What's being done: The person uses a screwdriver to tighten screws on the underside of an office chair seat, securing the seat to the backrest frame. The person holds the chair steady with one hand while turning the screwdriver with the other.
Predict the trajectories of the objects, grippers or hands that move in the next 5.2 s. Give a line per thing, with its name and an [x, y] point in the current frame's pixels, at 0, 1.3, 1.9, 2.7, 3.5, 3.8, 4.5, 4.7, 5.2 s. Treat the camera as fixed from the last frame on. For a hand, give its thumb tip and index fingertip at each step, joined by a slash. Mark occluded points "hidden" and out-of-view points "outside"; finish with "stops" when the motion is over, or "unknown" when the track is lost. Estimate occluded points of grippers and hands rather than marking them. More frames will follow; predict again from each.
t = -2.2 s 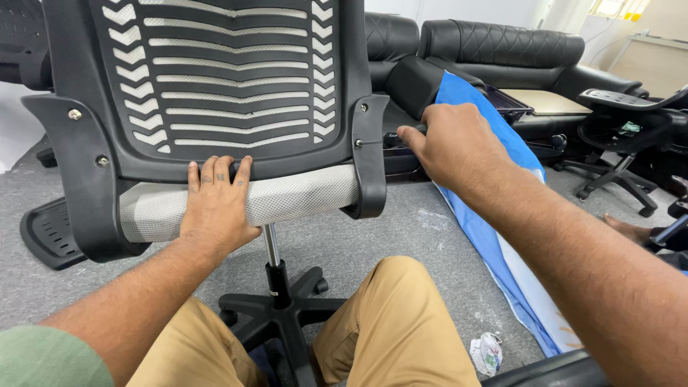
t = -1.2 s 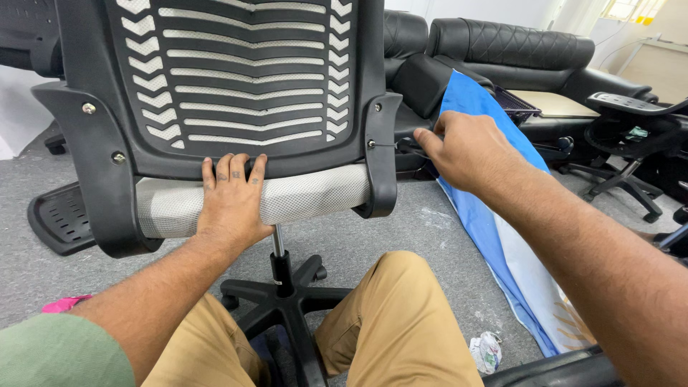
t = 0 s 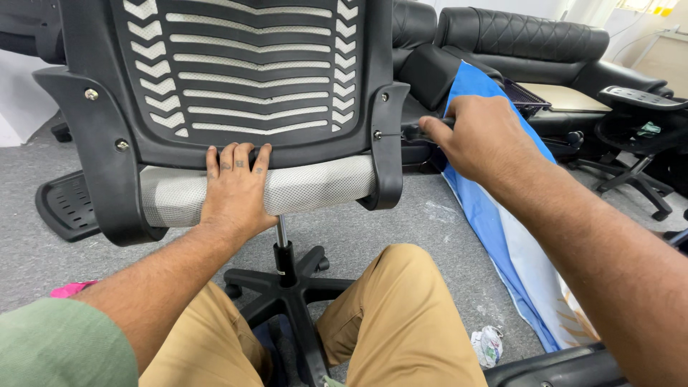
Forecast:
black office chair with grey mesh: [234, 127] [236, 130] [240, 133] [240, 135] [241, 139] [240, 140] [243, 147] stops
black-handled screwdriver: [417, 131] [423, 132] [428, 138] [430, 144] [430, 161] [426, 158] [424, 148] [425, 147] [431, 166]
long metal screw: [377, 134] [381, 137] [383, 141] [385, 144] [386, 146] [384, 144] [385, 152] stops
left hand: [276, 222]/[266, 145] [279, 226]/[269, 150] [281, 228]/[271, 152] [279, 233]/[273, 155] [282, 235]/[275, 160] [284, 235]/[274, 160] [281, 239]/[277, 166] [285, 241]/[279, 172] [288, 237]/[280, 170]
right hand: [433, 133]/[457, 132] [430, 137]/[461, 125] [439, 151]/[468, 128] [439, 159]/[474, 137] [436, 180]/[467, 153] [432, 166]/[461, 170] [430, 146]/[456, 142] [431, 135]/[458, 137] [431, 187]/[461, 174]

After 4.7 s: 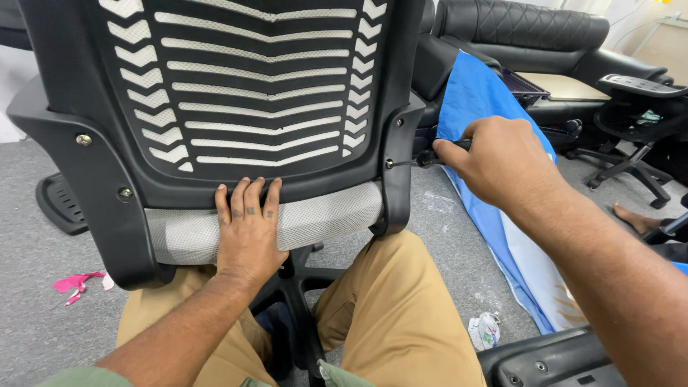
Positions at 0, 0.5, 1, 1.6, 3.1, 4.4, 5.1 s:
black-handled screwdriver: [430, 157] [436, 175] [435, 176] [433, 177] [432, 183] [439, 194] [430, 192]
left hand: [285, 251]/[276, 181] [288, 247]/[278, 180] [296, 253]/[282, 197] [289, 205]/[299, 224] [284, 214]/[297, 230] stops
right hand: [437, 145]/[464, 146] [436, 198]/[466, 183] [439, 197]/[462, 180] [436, 198]/[459, 180] [441, 184]/[455, 204] [449, 186]/[443, 206] [430, 202]/[447, 204]

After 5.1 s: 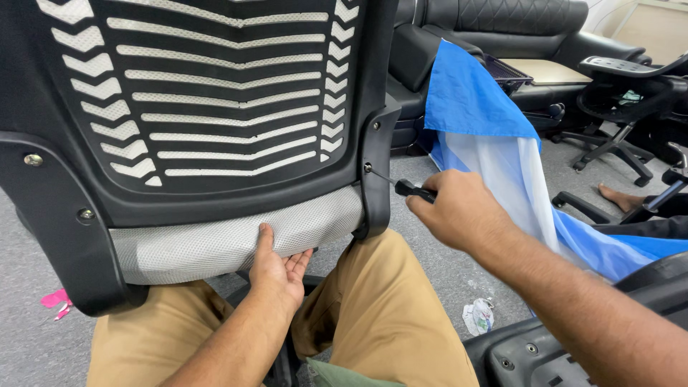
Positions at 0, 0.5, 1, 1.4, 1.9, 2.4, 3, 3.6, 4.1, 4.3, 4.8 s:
black-handled screwdriver: [411, 190] [422, 187] [421, 191] [421, 194] [423, 195] [421, 200] [418, 200] stops
right hand: [411, 201]/[429, 201] [436, 177]/[432, 199] [435, 177]/[449, 218] [428, 189]/[437, 212] [430, 183]/[427, 207] [421, 194]/[420, 211] [416, 204]/[421, 211] [420, 192]/[412, 215] [420, 188]/[410, 210] [414, 197]/[418, 213] [413, 198]/[412, 210]

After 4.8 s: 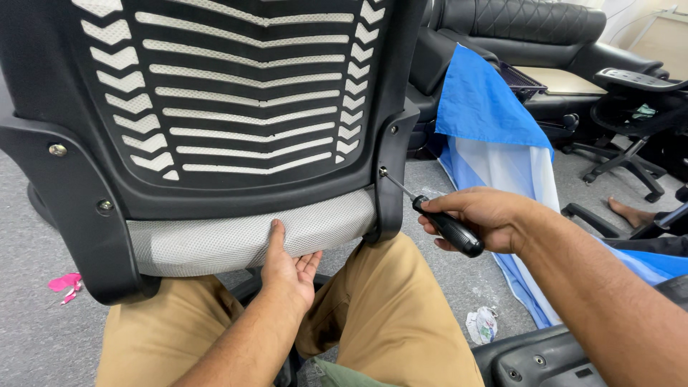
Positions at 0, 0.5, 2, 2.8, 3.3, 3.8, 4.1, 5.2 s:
black-handled screwdriver: [431, 211] [436, 200] [443, 202] [433, 188] [429, 186] stops
right hand: [427, 204]/[425, 215] [437, 187]/[422, 205] [472, 196]/[460, 212] [445, 191]/[446, 204] [439, 195]/[450, 194] [439, 182]/[458, 176] [452, 176]/[458, 192] [435, 181]/[455, 183]

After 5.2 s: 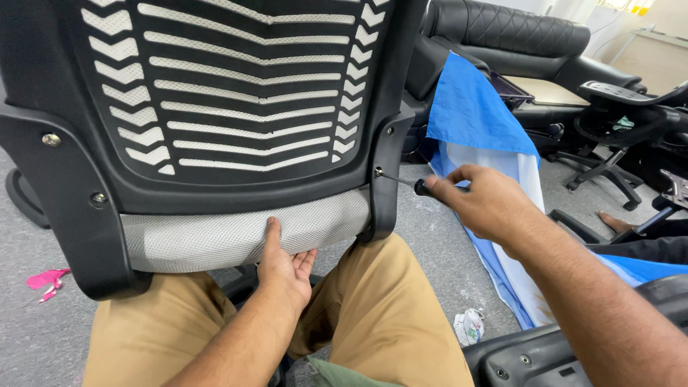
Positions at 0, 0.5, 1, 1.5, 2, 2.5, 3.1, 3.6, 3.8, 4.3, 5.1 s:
black office chair with grey mesh: [225, 163] [226, 163] [225, 163] [226, 163] [226, 163] [227, 164] [237, 164] stops
black-handled screwdriver: [425, 187] [430, 196] [430, 196] [428, 198] [428, 202] [426, 210] [407, 184] [399, 180] [399, 180] [400, 181] [386, 202]
long metal screw: [378, 171] [380, 172] [379, 172] [379, 174] [379, 173] [379, 175] [382, 175] [382, 176] [384, 177] [376, 185] [361, 198]
right hand: [432, 187]/[451, 189] [441, 188]/[448, 199] [447, 183]/[456, 210] [435, 193]/[453, 202] [429, 217]/[446, 205] [423, 225]/[436, 225] [385, 183]/[396, 192] [381, 179]/[384, 194] [382, 178]/[387, 186] [380, 177]/[388, 189] [362, 204]/[368, 204]

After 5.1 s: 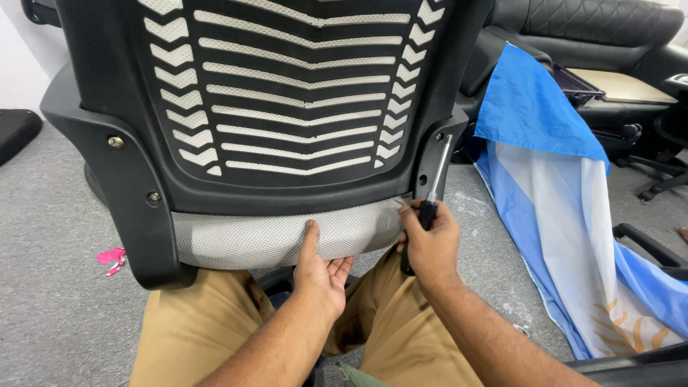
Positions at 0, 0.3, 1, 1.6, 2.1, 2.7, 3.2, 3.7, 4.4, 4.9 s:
black office chair with grey mesh: [279, 168] [285, 168] [282, 169] [287, 172] [282, 179] [282, 179] [282, 179] [282, 179] [281, 182] [286, 177]
black-handled screwdriver: [428, 209] [374, 231] [363, 232] [341, 238] [296, 257] [206, 329] [207, 339] [243, 310] [356, 278] [350, 251]
long metal screw: [401, 203] [345, 235] [333, 240] [312, 248] [265, 273] outside outside outside outside hidden
left hand: [310, 223]/[320, 239] [306, 227]/[323, 255] [302, 228]/[320, 248] [293, 231]/[323, 249] [249, 264]/[292, 273] [102, 370]/[126, 369] outside outside [263, 259]/[278, 266] [266, 248]/[282, 255]
right hand: [401, 209]/[408, 209] [348, 239]/[356, 238] [336, 243]/[345, 241] [316, 254]/[324, 248] [273, 277]/[280, 271] [194, 360]/[195, 341] [194, 372]/[196, 358] [226, 332]/[237, 330] [340, 244]/[336, 263] [336, 219]/[332, 236]

